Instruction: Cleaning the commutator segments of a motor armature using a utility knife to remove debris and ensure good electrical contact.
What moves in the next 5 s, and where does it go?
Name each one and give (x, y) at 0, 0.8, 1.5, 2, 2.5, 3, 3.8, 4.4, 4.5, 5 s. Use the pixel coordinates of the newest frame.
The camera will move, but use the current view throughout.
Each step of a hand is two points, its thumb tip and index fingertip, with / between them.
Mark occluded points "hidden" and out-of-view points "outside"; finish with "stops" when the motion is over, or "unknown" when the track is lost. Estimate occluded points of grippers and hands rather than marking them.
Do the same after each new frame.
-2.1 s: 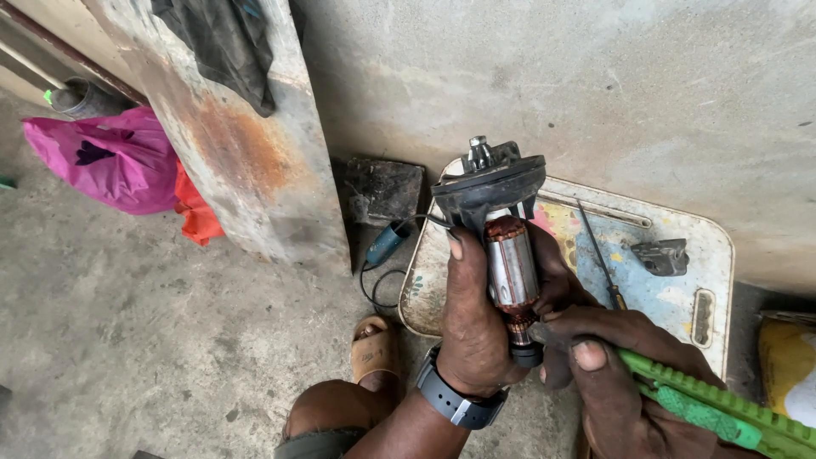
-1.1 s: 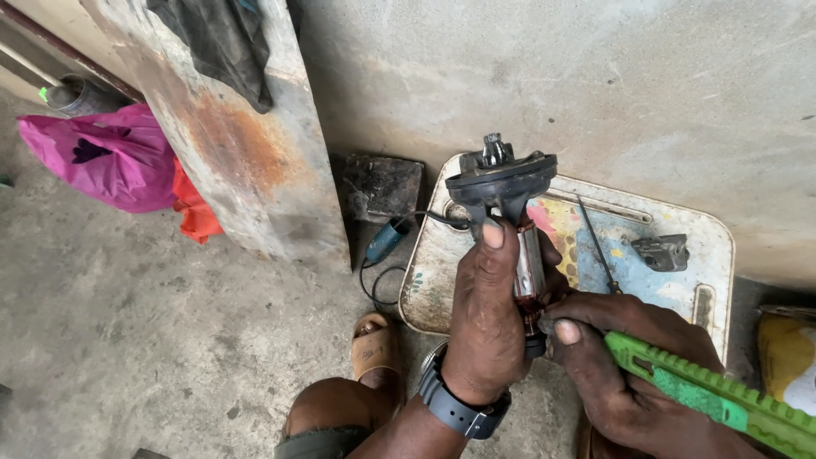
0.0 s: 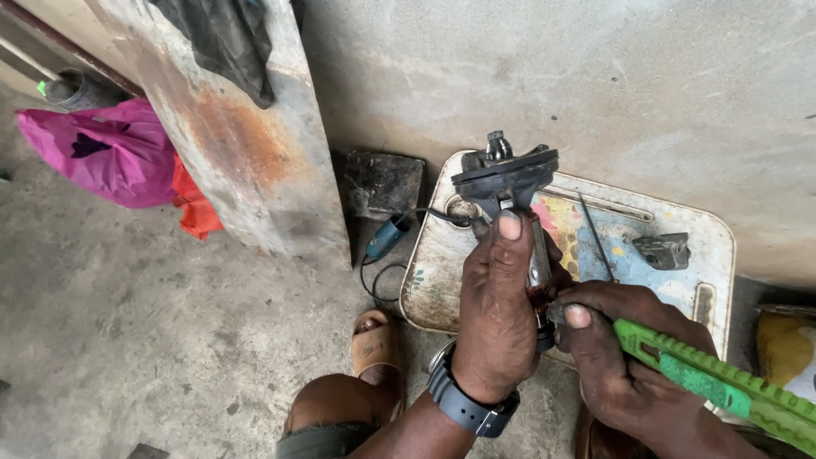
motor armature with black end housing: (525, 236) (493, 235) (511, 218) (280, 225) (431, 245) (436, 253) (439, 259) (452, 260) (448, 260) (467, 256)
green utility knife: (704, 375) outside (621, 284) (566, 278) (782, 257) (708, 444) (653, 447) stops
left hand: (509, 218)/(556, 228) (438, 222)/(547, 267) (435, 193)/(568, 252) (199, 241)/(359, 243) (356, 233)/(486, 286) (354, 243)/(489, 304) (369, 244)/(492, 307) (384, 248)/(506, 304) (381, 250)/(505, 306) (404, 243)/(514, 302)
right hand: (582, 309)/(569, 296) (759, 286)/(736, 273) (449, 190)/(450, 204) (522, 264)/(517, 265) (687, 220)/(702, 212) (568, 380)/(572, 348) (530, 370)/(538, 354) (533, 372)/(540, 350) (537, 374)/(539, 355) (530, 365)/(535, 343)

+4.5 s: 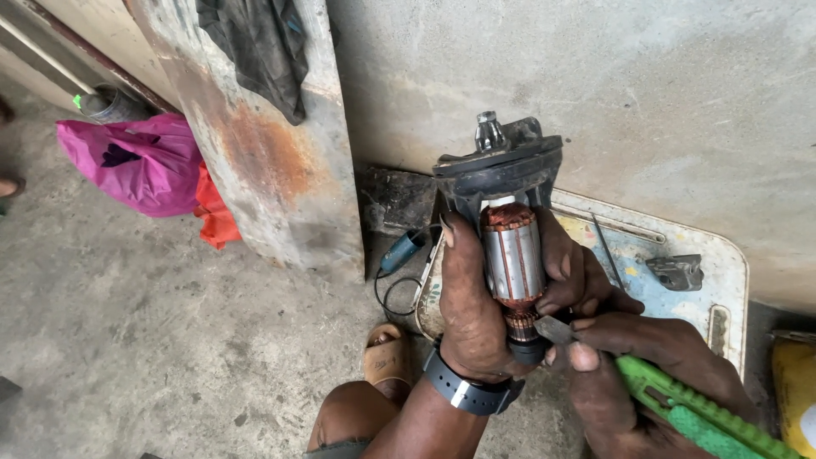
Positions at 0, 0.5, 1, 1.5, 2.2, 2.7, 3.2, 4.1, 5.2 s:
motor armature with black end housing: (510, 235) (523, 234) (531, 237) (525, 238) (519, 232) (505, 248) (508, 257) (509, 252) (498, 260)
green utility knife: (689, 409) (687, 408) (700, 406) (699, 401) (691, 385) (725, 420) (698, 427) (691, 417) (707, 425)
left hand: (450, 226)/(561, 275) (466, 223)/(565, 276) (480, 217)/(566, 269) (482, 216)/(561, 270) (478, 211)/(555, 258) (432, 236)/(553, 291) (436, 246)/(553, 302) (449, 248)/(557, 294) (420, 247)/(545, 309)
right hand: (582, 346)/(581, 332) (575, 338)/(575, 324) (570, 339)/(559, 360) (574, 332)/(570, 347) (567, 327)/(566, 354) (613, 360)/(589, 352) (585, 381)/(556, 358) (572, 354)/(562, 347) (594, 390)/(562, 361)

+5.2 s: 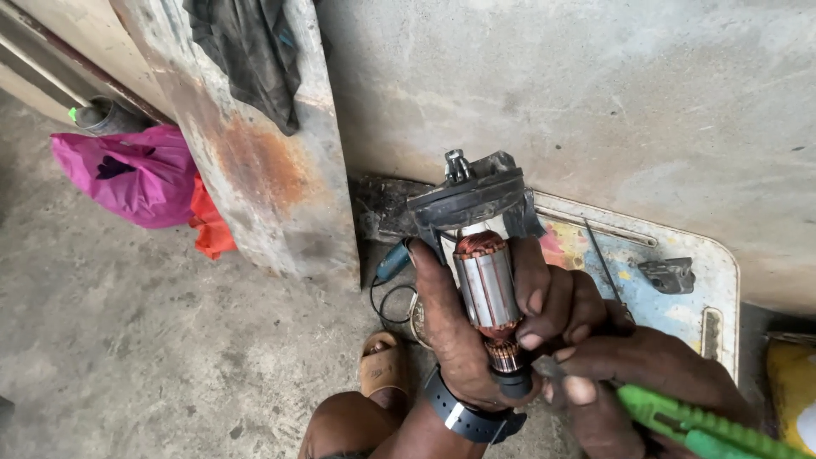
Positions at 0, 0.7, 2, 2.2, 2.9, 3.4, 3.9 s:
motor armature with black end housing: (483, 265) (483, 267) (449, 258) (449, 262) (490, 248) (480, 248) (469, 245)
green utility knife: (695, 426) (665, 425) (589, 434) (562, 422) (593, 426) (587, 426) (714, 393)
left hand: (408, 254)/(529, 313) (409, 261)/(531, 314) (379, 257)/(495, 304) (378, 268)/(496, 312) (493, 272)/(552, 275) (448, 228)/(521, 270) (444, 222)/(513, 271)
right hand: (584, 393)/(552, 365) (549, 366)/(532, 351) (534, 371)/(526, 339) (488, 388)/(519, 336) (518, 379)/(559, 338) (506, 387)/(537, 340) (623, 363)/(596, 324)

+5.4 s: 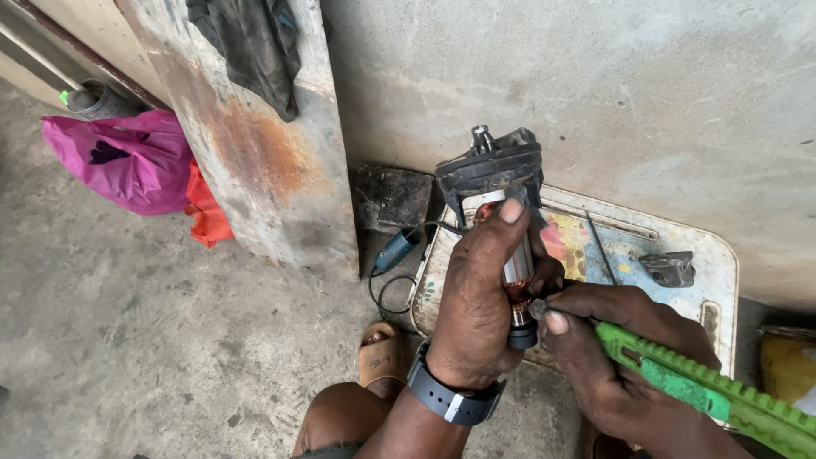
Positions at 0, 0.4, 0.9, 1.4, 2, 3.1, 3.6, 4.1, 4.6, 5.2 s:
green utility knife: (689, 379) (696, 369) (694, 356) (689, 344) (699, 348) (718, 367) (708, 370) (700, 381) (700, 367) (739, 368)
left hand: (517, 207)/(534, 253) (529, 208)/(529, 264) (528, 207)/(518, 251) (523, 211)/(546, 218) (519, 209)/(534, 257) (488, 211)/(544, 264) (506, 222)/(552, 268) (521, 224)/(545, 285) (530, 220)/(529, 276) (485, 220)/(547, 274)
right hand: (555, 316)/(554, 304) (566, 312)/(567, 300) (556, 306)/(552, 299) (556, 301)/(555, 294) (562, 308)/(559, 297) (584, 336)/(575, 315) (576, 329)/(564, 314) (574, 329)/(558, 317) (574, 321)/(559, 313) (601, 335)/(591, 327)

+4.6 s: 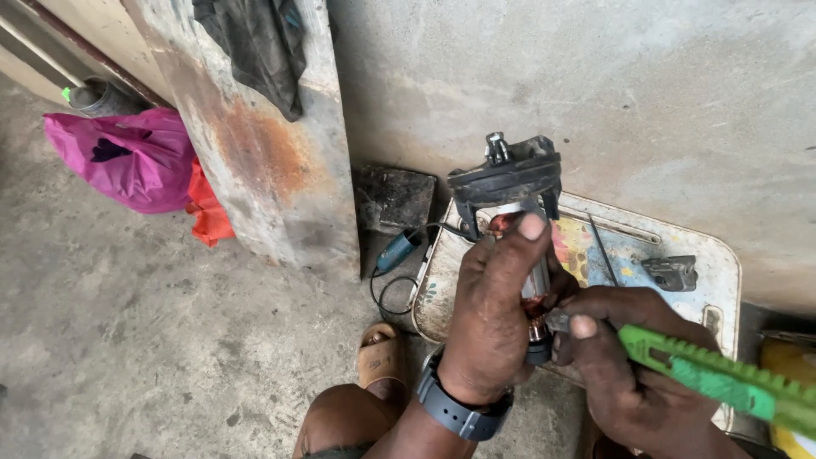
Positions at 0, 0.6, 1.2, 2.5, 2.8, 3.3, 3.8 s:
motor armature with black end housing: (522, 244) (516, 249) (515, 257) (516, 255) (515, 254) (510, 251) (495, 265)
green utility knife: (708, 372) (748, 374) (722, 411) (696, 401) (705, 390) (699, 369) (721, 416)
left hand: (538, 223)/(535, 279) (493, 222)/(554, 277) (491, 239)/(558, 290) (498, 235)/(555, 286) (505, 236)/(553, 281) (488, 227)/(543, 279) (450, 254)/(528, 307)
right hand: (580, 325)/(564, 317) (608, 339)/(598, 330) (578, 349)/(569, 335) (572, 346)/(553, 336) (574, 334)/(557, 321) (565, 337)/(552, 325) (595, 362)/(567, 358)

